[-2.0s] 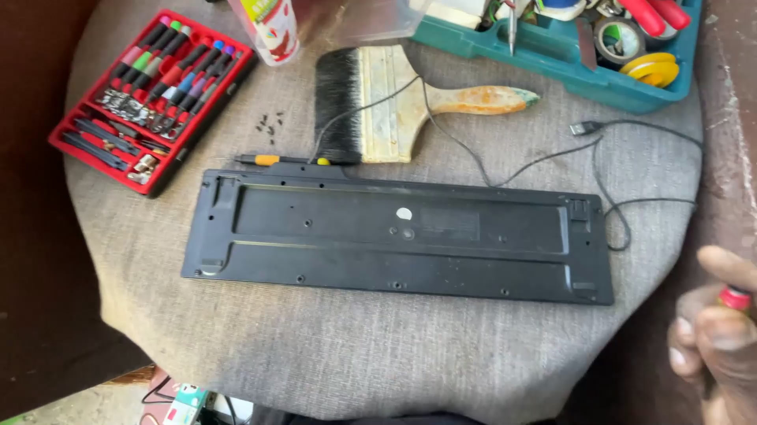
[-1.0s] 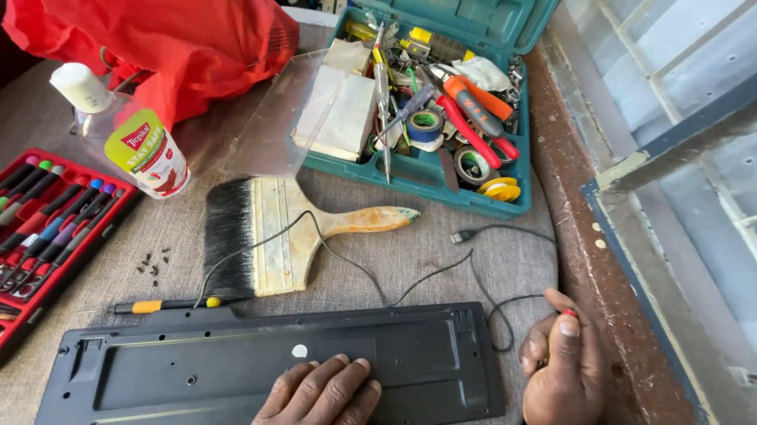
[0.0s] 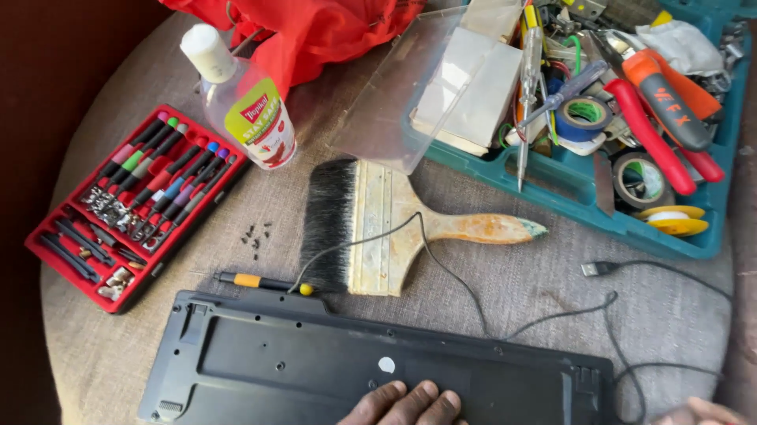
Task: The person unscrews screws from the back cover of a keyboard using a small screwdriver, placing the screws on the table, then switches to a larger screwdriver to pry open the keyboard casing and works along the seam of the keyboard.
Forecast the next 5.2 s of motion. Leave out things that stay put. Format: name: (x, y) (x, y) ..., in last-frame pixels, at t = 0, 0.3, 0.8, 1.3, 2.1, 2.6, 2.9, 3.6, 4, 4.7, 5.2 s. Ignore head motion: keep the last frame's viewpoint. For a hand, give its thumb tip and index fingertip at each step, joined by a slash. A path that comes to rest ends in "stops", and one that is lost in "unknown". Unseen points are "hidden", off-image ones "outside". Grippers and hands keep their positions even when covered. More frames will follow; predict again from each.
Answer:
small yellow screwdriver with red cap: outside outside outside outside (534, 418) outside outside outside (512, 414) outside outside

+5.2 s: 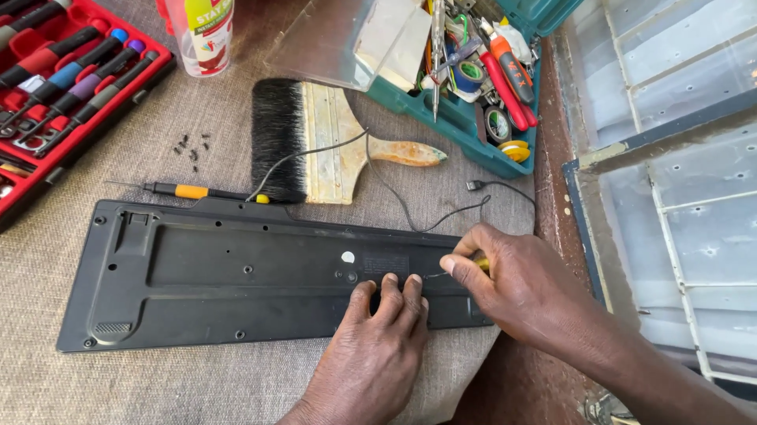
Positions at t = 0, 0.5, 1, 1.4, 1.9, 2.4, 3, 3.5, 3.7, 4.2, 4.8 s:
small yellow screwdriver with red cap: (471, 267) (447, 279) (450, 279) (475, 270) (444, 277) (453, 280) (471, 281) (472, 273) (476, 276) (472, 272) (472, 263)
right hand: (449, 263)/(465, 271) (448, 284)/(465, 284) (456, 277)/(456, 264) (453, 270)/(459, 261) (449, 277)/(478, 281) (444, 285)/(460, 280) (452, 285)/(450, 279) (467, 279)/(479, 255) (476, 278)/(484, 262) (462, 272)/(481, 256) (459, 270)/(478, 228)

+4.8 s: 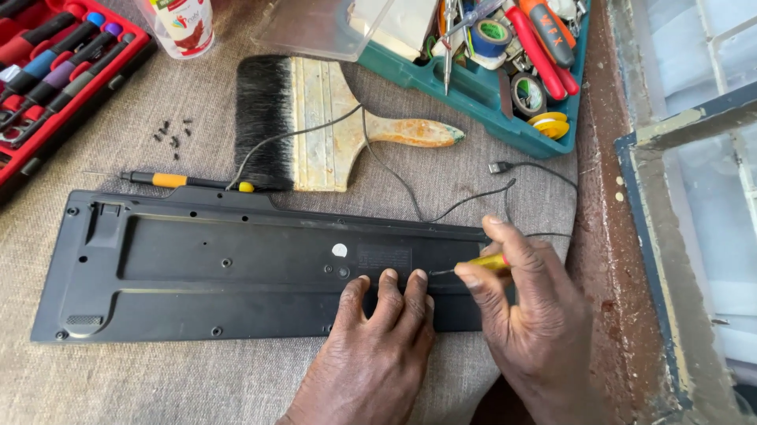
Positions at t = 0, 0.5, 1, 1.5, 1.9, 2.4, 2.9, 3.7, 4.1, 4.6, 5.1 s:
small yellow screwdriver with red cap: (478, 264) (458, 277) (465, 282) (476, 277) (473, 280) (482, 276) (487, 281) (480, 277) (486, 272) (498, 284) (512, 275)
left hand: (421, 345)/(426, 300) (419, 344)/(423, 297) (417, 346)/(424, 295) (418, 354)/(425, 299) (417, 354)/(426, 299) (414, 352)/(425, 302) (410, 353)/(425, 304) (411, 353)/(426, 303) (409, 353)/(427, 303) (412, 350)/(431, 304) (421, 298)/(430, 297)
right hand: (462, 272)/(487, 222) (453, 287)/(470, 230) (466, 291)/(488, 243) (482, 293)/(483, 247) (483, 289)/(481, 236) (500, 289)/(496, 233) (502, 287)/(509, 239) (486, 283)/(497, 244) (478, 285)/(499, 249) (522, 285)/(500, 257) (547, 277)/(552, 253)

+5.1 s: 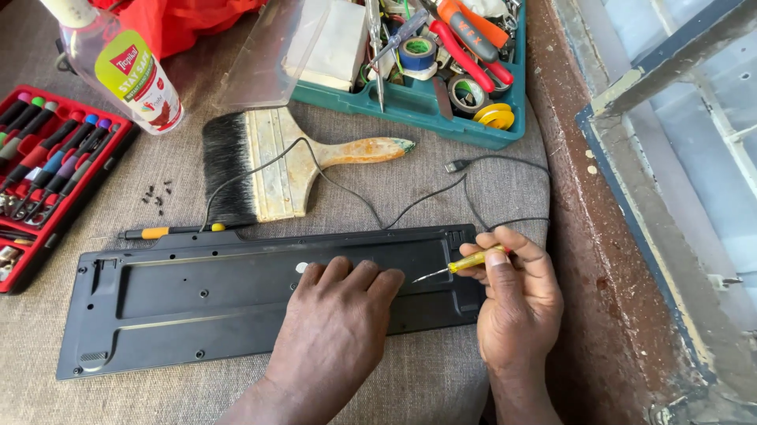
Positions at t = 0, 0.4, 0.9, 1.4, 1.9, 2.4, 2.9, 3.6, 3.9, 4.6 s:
small yellow screwdriver with red cap: (466, 262) (462, 273) (460, 279) (465, 286) (501, 273) (462, 222) (423, 213) (417, 217) (431, 218) (418, 217)
left hand: (378, 296)/(388, 295) (393, 283)/(394, 288) (360, 250)/(358, 252) (165, 193)/(179, 198) (143, 199)/(167, 174) (408, 297)/(403, 267) (405, 296)/(396, 274) (396, 284)/(389, 286) (390, 275)/(387, 284) (386, 268)/(386, 277)
right hand: (497, 257)/(500, 234) (489, 263)/(487, 244) (486, 267)/(487, 249) (484, 254)/(471, 249) (538, 253)/(524, 241) (462, 229)/(493, 175) (429, 210)/(435, 200) (412, 220)/(428, 194) (426, 210)/(452, 190) (417, 217)/(428, 193)

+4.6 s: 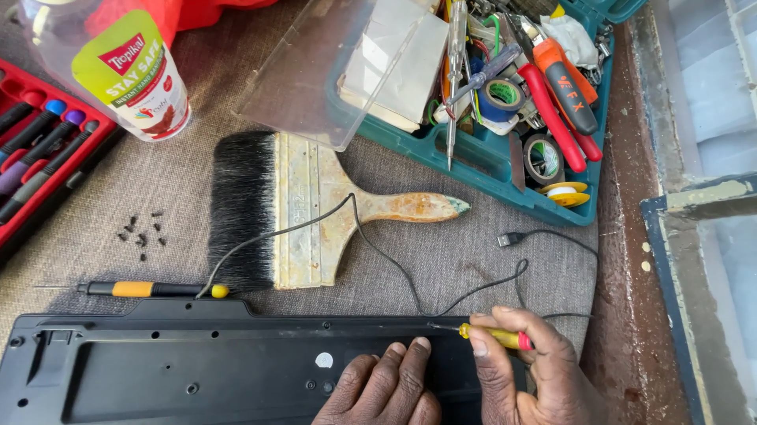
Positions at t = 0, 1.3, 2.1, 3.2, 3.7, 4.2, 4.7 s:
small yellow screwdriver with red cap: (483, 334) (476, 340) (484, 331) (453, 337) (467, 341) (475, 342) (487, 334)
right hand: (481, 332)/(501, 307) (471, 334)/(507, 323) (482, 317)/(495, 290) (463, 341)/(446, 297) (467, 346)/(461, 297) (473, 355)/(466, 298) (489, 348)/(485, 291)

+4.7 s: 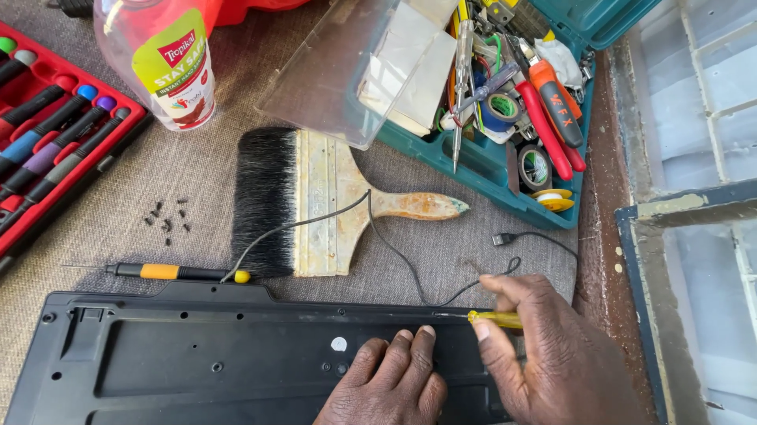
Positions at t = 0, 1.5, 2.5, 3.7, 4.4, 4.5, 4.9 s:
small yellow screwdriver with red cap: (487, 318) (520, 331) (504, 336) (483, 328) (480, 328) (484, 327) (495, 320)
left hand: (437, 375)/(428, 378) (428, 379)/(422, 366) (418, 415)/(424, 358) (429, 407)/(426, 360) (430, 409)/(425, 359) (427, 411)/(425, 359) (422, 416)/(426, 360)
right hand: (488, 330)/(486, 280) (531, 344)/(531, 325) (510, 337)/(496, 325) (488, 335)/(499, 284) (490, 348)/(485, 292) (489, 339)/(495, 285) (502, 334)/(499, 293)

